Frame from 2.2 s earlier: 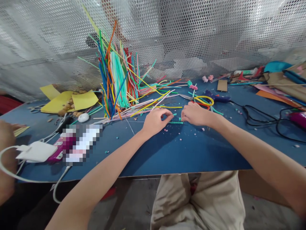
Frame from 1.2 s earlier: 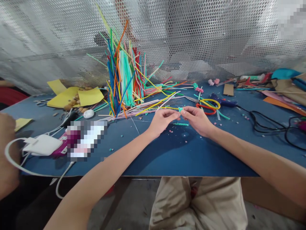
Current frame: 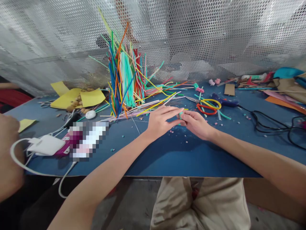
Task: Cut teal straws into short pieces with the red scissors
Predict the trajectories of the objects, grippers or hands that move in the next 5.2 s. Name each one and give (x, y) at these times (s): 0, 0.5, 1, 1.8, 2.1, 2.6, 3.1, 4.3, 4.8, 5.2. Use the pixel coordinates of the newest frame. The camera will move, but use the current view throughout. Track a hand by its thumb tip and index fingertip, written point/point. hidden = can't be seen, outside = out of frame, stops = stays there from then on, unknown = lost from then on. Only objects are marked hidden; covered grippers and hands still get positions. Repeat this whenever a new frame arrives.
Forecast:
small teal pipe-cleaner piece: (181, 114) (178, 117) (178, 118) (180, 115) (179, 117) (179, 118) (177, 123) (180, 116) stops
left hand: (183, 121)/(184, 110) (182, 121)/(185, 112) (182, 122)/(184, 115) (181, 122)/(183, 112) (181, 123)/(184, 112) (181, 124)/(183, 115) (182, 129)/(181, 115) (181, 124)/(184, 112) stops
right hand: (181, 115)/(182, 121) (180, 117)/(181, 123) (178, 121)/(179, 123) (180, 116)/(179, 121) (179, 118)/(179, 121) (178, 120)/(180, 124) (177, 125)/(178, 128) (180, 120)/(180, 123) (181, 116)/(185, 125) (181, 118)/(182, 124)

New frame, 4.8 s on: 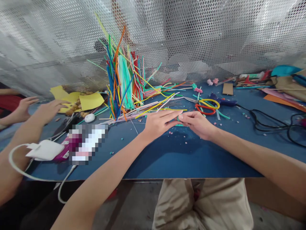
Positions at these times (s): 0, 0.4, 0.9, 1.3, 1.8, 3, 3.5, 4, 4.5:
left hand: (180, 123)/(183, 113) (181, 125)/(183, 113) (181, 126)/(183, 116) (180, 126)/(181, 117) (180, 124)/(181, 110) (179, 124)/(179, 106) (179, 124)/(178, 107) (181, 127)/(177, 104) (182, 126)/(178, 113)
right hand: (179, 117)/(183, 126) (179, 119)/(181, 125) (178, 119)/(180, 127) (177, 124)/(175, 124) (178, 121)/(177, 124) (178, 121)/(177, 123) (180, 118)/(185, 127) (180, 119)/(181, 127) (179, 117)/(176, 121)

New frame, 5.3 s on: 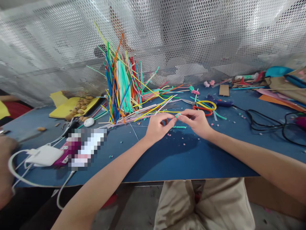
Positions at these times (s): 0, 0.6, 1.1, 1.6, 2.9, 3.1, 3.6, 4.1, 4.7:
small teal pipe-cleaner piece: (177, 116) (178, 116) (177, 119) (176, 119) (175, 119) (176, 119) (177, 117) (176, 119) (175, 122)
left hand: (177, 120)/(176, 122) (177, 121)/(175, 123) (177, 127)/(179, 116) (177, 127)/(177, 118) (177, 127)/(174, 118) (177, 127)/(174, 118) (178, 129)/(177, 116) (178, 128)/(179, 116) (176, 127)/(177, 119)
right hand: (178, 118)/(177, 119) (178, 119)/(178, 120) (177, 120)/(176, 122) (176, 121)/(176, 125) (176, 118)/(176, 124) (176, 119)/(176, 124) (175, 120)/(174, 122) (175, 121)/(175, 125) (173, 124)/(175, 128)

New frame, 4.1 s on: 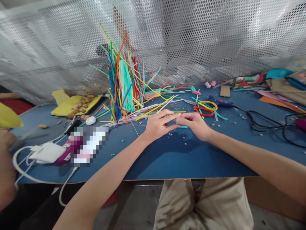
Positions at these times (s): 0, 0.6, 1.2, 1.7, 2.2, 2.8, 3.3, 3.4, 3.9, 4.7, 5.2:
small teal pipe-cleaner piece: (178, 119) (176, 121) (183, 111) (188, 107) (184, 113) (183, 116) (182, 117) (183, 117) (183, 117) (183, 117) (182, 120)
left hand: (179, 127)/(180, 115) (177, 127)/(179, 119) (175, 118)/(174, 106) (156, 109)/(156, 109) (164, 115)/(164, 115) (168, 116)/(166, 114) (162, 109)/(161, 109) (159, 106)/(159, 106) (158, 108)/(158, 107) (143, 92)/(142, 97) (112, 69)/(118, 75)
right hand: (176, 120)/(176, 125) (175, 124)/(177, 128) (184, 113)/(183, 115) (191, 108)/(186, 110) (185, 115)/(182, 116) (185, 117)/(182, 118) (184, 118)/(182, 119) (185, 118)/(182, 119) (185, 118)/(181, 119) (185, 118)/(182, 120) (184, 120)/(181, 121)

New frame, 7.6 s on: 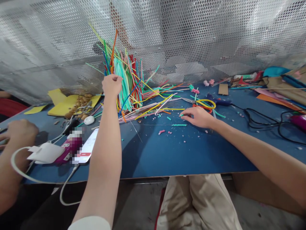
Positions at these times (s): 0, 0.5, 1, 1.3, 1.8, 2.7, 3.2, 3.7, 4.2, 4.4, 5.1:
small teal pipe-cleaner piece: (181, 116) (181, 116) (181, 116) (182, 111) (196, 95) (209, 87) (209, 85) (227, 81) (209, 86) (204, 90) (181, 110)
long teal pipe cleaner: hidden (117, 74) (120, 25) (173, 102) (188, 100) (182, 96) (181, 93) (108, 61) (60, 47) (114, 81) (182, 78)
right hand: (183, 117)/(180, 118) (183, 117)/(179, 118) (183, 117)/(180, 117) (182, 113)/(180, 114) (193, 97)/(190, 98) (206, 87)/(205, 88) (206, 87)/(205, 88) (223, 81)/(220, 81) (206, 88)/(204, 89) (201, 92)/(200, 92) (179, 112)/(179, 114)

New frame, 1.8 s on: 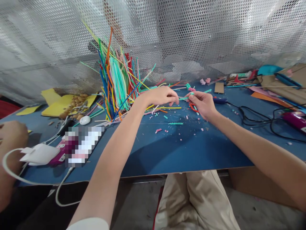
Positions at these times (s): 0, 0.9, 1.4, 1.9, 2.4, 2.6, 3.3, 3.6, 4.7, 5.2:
small teal pipe-cleaner piece: (191, 94) (204, 85) (204, 84) (222, 80) (204, 85) (200, 88) (177, 108) (175, 110) hidden hidden
long teal pipe cleaner: (184, 98) (178, 94) (177, 92) (102, 60) (51, 46) (109, 80) (178, 77) (207, 81) (179, 93) (185, 91)
left hand: (177, 101)/(176, 105) (156, 103)/(154, 106) (155, 101)/(151, 104) (121, 60)/(132, 70) (113, 66)/(112, 63) (149, 94)/(150, 96) (172, 111)/(172, 116) (173, 113)/(171, 118) (178, 118)/(176, 120) (178, 118)/(175, 122)
right hand: (188, 96)/(186, 97) (201, 86)/(200, 87) (201, 86)/(200, 86) (218, 79)/(215, 80) (202, 87)/(200, 87) (197, 91)/(195, 91) (175, 111)/(175, 113) (173, 113)/(173, 115) (175, 111)/(175, 115) (176, 112)/(176, 115)

